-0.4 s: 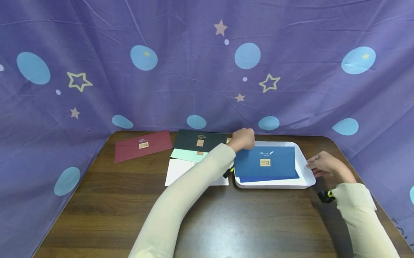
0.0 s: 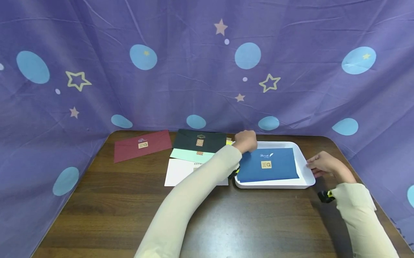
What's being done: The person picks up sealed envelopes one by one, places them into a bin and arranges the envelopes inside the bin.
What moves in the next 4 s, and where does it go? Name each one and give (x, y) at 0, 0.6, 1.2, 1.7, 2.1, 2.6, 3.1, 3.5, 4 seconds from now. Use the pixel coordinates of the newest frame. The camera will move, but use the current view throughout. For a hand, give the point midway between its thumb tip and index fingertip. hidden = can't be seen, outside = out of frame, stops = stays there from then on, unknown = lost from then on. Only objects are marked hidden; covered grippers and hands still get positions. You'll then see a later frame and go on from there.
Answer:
left hand: (247, 146) (248, 146) (247, 148) (248, 150) (246, 152) (247, 152) (245, 145) (237, 136) (212, 129)

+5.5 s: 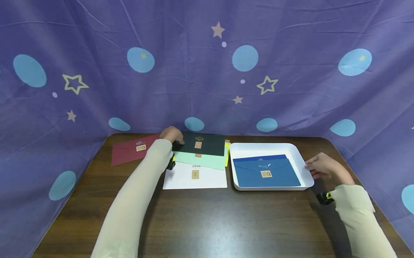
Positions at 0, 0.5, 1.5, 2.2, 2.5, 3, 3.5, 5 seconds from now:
dark green envelope: (199, 143) (199, 144) (198, 144) (196, 145) (196, 143) (197, 140) (199, 141) (230, 152)
left hand: (173, 139) (172, 143) (169, 144) (166, 143) (165, 141) (165, 136) (165, 134) (200, 139)

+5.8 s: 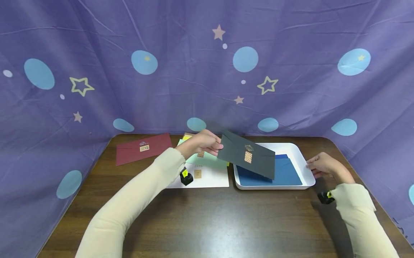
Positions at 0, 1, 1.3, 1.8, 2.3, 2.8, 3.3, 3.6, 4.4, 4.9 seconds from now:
dark green envelope: (248, 154) (257, 160) (259, 158) (263, 161) (266, 163) (267, 165) (269, 169) stops
left hand: (217, 147) (229, 153) (230, 151) (234, 155) (234, 158) (238, 165) (238, 167) (238, 167) (239, 162) (238, 153)

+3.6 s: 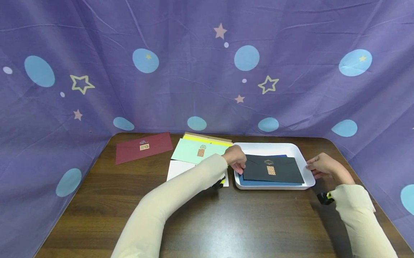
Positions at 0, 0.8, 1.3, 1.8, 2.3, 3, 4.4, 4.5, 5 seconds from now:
left hand: (238, 166) (240, 161) (238, 152) (222, 137) (201, 135) (189, 141) (183, 146) stops

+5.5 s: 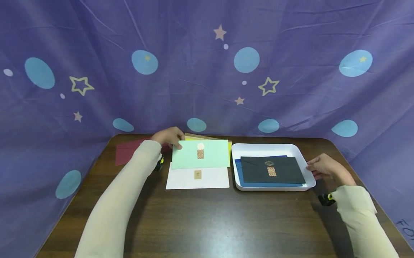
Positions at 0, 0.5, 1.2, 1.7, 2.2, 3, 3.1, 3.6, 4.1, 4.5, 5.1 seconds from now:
mint green envelope: (201, 154) (202, 155) (198, 156) (195, 155) (199, 146) (220, 150) (224, 153) (234, 157) (240, 159) (246, 162) (252, 165)
left hand: (178, 145) (176, 144) (172, 143) (169, 141) (171, 137) (190, 141) (193, 142) (203, 144) (209, 147) (216, 149) (223, 152)

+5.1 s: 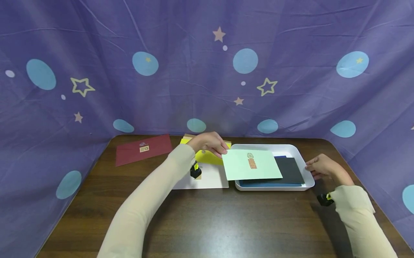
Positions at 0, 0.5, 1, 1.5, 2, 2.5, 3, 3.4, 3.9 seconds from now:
mint green envelope: (252, 164) (256, 166) (258, 166) (262, 165) (265, 166) (266, 166) (267, 168) stops
left hand: (223, 152) (228, 154) (229, 152) (232, 152) (234, 153) stops

